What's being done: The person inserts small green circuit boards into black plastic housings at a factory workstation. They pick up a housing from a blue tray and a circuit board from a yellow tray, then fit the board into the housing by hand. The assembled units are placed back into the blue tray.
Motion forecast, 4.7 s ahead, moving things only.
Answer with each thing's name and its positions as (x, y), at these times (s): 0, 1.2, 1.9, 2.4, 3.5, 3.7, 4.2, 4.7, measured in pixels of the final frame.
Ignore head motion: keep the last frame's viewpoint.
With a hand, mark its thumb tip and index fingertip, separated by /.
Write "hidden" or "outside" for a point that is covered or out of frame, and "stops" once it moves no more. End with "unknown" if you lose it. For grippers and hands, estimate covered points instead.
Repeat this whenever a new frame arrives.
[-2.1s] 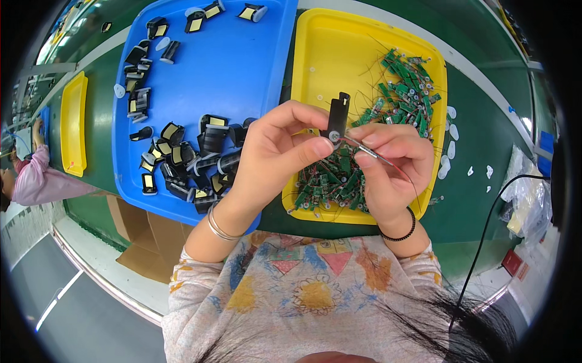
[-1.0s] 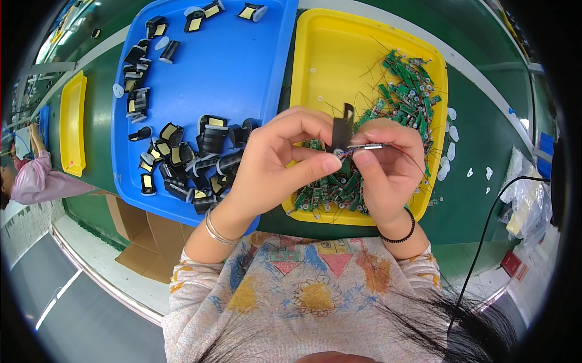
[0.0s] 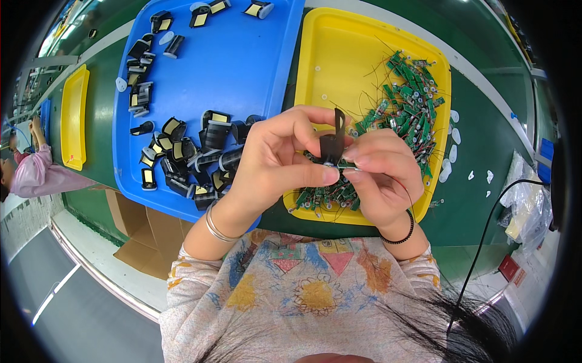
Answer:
black plastic housing with grey cap: (333, 142) (336, 125) (318, 128) (323, 127) (338, 128) (329, 127) (334, 128) (318, 137)
green circuit board with wires: (348, 168) (348, 141) (345, 143) (344, 149) (349, 141) (327, 142) (335, 148) hidden
left hand: (330, 181)/(309, 159) (337, 159)/(318, 135) (331, 154)/(315, 131) (316, 128)/(313, 90) (336, 146)/(337, 107) (332, 146)/(338, 109) (334, 159)/(339, 114) (341, 177)/(338, 117)
right hand: (344, 168)/(359, 161) (345, 145)/(353, 136) (347, 150)/(353, 141) (348, 152)/(349, 139) (349, 152)/(353, 146) (334, 153)/(345, 152) (336, 156)/(345, 153) (329, 168)/(333, 161)

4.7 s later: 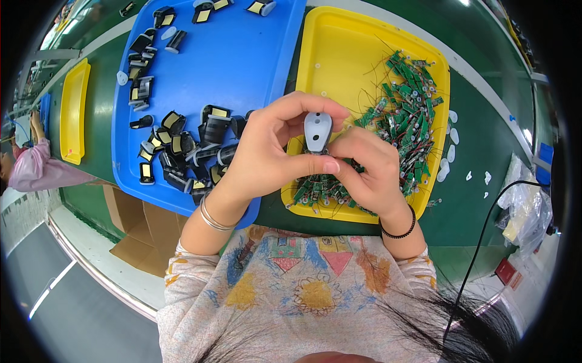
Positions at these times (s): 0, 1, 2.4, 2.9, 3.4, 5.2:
black plastic housing with grey cap: (317, 132) outside stops
black plastic housing with grey cap: (176, 41) (176, 41) (304, 83) (351, 114) (351, 114) (354, 126)
green circuit board with wires: hidden hidden (328, 155) (382, 125) (395, 147) (367, 156)
left hand: (339, 171)/(337, 112) (222, 76)/(199, 48) (297, 88)/(303, 97) (341, 144)/(339, 118) (344, 141)/(341, 118) (344, 158)/(338, 136)
right hand: (328, 163)/(332, 156) (371, 9)/(373, 3) (337, 159)/(348, 147) (382, 126)/(384, 115) (382, 157)/(393, 139) (348, 153)/(360, 145)

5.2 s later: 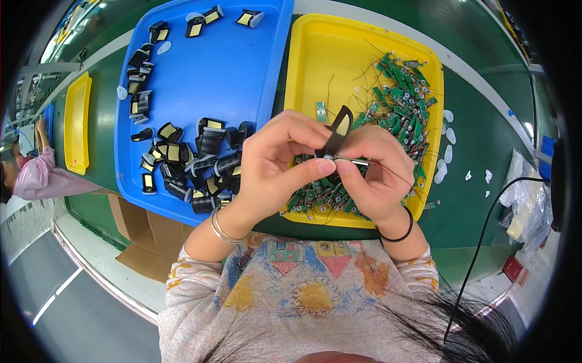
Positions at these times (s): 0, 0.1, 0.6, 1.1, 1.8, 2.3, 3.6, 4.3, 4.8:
black plastic housing with grey cap: (336, 134) (337, 140) (343, 140) (309, 143) (307, 134) (311, 132) (327, 132) (316, 138) (299, 111)
green circuit board with wires: (353, 162) (350, 168) (354, 159) (336, 160) (322, 151) (336, 148) (337, 145) (320, 157) hidden
left hand: (330, 166)/(323, 144) (329, 172)/(324, 153) (337, 176)/(332, 150) (319, 177)/(292, 160) (317, 163)/(298, 150) (319, 149)/(315, 113) (321, 152)/(321, 112) (307, 157)/(322, 119) (317, 144)/(297, 89)
right hand: (334, 161)/(346, 152) (332, 168)/(344, 158) (344, 162)/(355, 152) (327, 168)/(330, 149) (332, 154)/(332, 142) (340, 154)/(346, 135) (338, 153)/(339, 146) (325, 164)/(333, 158) (332, 133)/(332, 122)

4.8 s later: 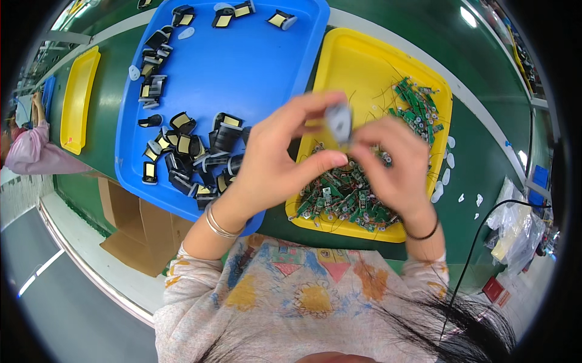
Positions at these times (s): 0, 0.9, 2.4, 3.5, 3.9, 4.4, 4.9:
black plastic housing with grey cap: (337, 125) outside stops
black plastic housing with grey cap: (282, 20) (293, 25) (355, 144) (351, 148) (355, 149) (351, 150) (349, 158)
green circuit board with wires: (346, 130) (342, 136) (364, 164) (358, 169) (357, 172) (357, 175) (358, 177)
left hand: (347, 158)/(336, 103) (303, 35)/(295, 12) (346, 171)/(348, 144) (339, 167)/(342, 148) (342, 170)/(345, 150) (346, 175)/(342, 154) (346, 184)/(338, 165)
right hand: (357, 149)/(359, 139) (356, 131)/(349, 124) (373, 162)/(368, 163) (360, 169)/(365, 159) (347, 172)/(362, 165) (350, 169)/(355, 164) (355, 180)/(359, 166)

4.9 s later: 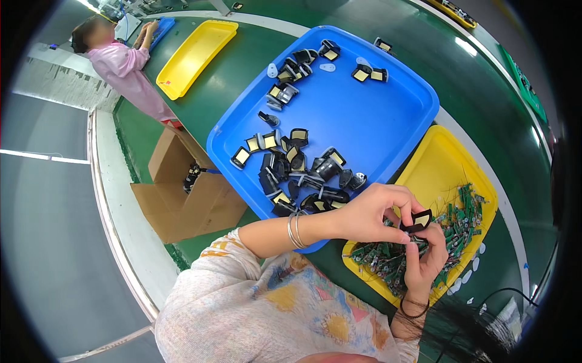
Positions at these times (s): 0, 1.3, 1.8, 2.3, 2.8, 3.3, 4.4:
black plastic housing with grey cap: (416, 221) (404, 220) (399, 204) (402, 204) (409, 213) (406, 205) (409, 209)
green circuit board with wires: (414, 240) (410, 239) (409, 226) (413, 228) (411, 229) (412, 226) (414, 239)
left hand: (405, 241)/(406, 225) (396, 245)/(389, 225) (398, 228)/(389, 209) (398, 213)/(406, 194) (409, 218)/(412, 194) (403, 213)/(406, 188) (403, 218)/(410, 192)
right hand: (410, 242)/(417, 233) (405, 240)/(413, 234) (409, 230)/(414, 226) (421, 230)/(417, 222) (413, 237)/(416, 227) (413, 233)/(420, 225) (431, 234)/(420, 235)

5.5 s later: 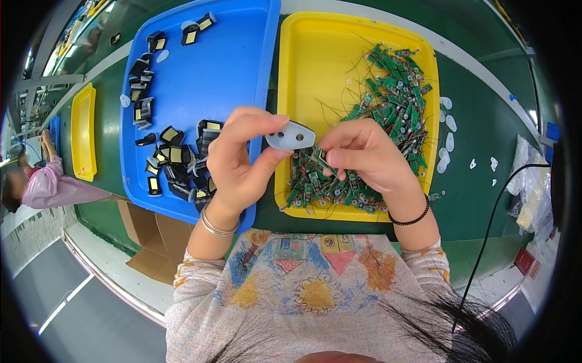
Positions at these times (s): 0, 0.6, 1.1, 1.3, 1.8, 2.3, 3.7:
black plastic housing with grey cap: (291, 136) (303, 131) (309, 135) (308, 133) (311, 130) (305, 139) outside
green circuit board with wires: (321, 158) (325, 139) (320, 142) (322, 140) (317, 141) (309, 156) hidden
left hand: (289, 153)/(276, 120) (305, 144)/(305, 106) (307, 149)/(307, 109) (306, 147)/(306, 108) (308, 150)/(312, 114) (293, 150)/(306, 121) (212, 157)/(194, 145)
right hand: (326, 153)/(316, 149) (328, 145)/(332, 136) (328, 150)/(332, 140) (330, 151)/(334, 140) (318, 155)/(325, 152) (316, 163)/(324, 157) outside

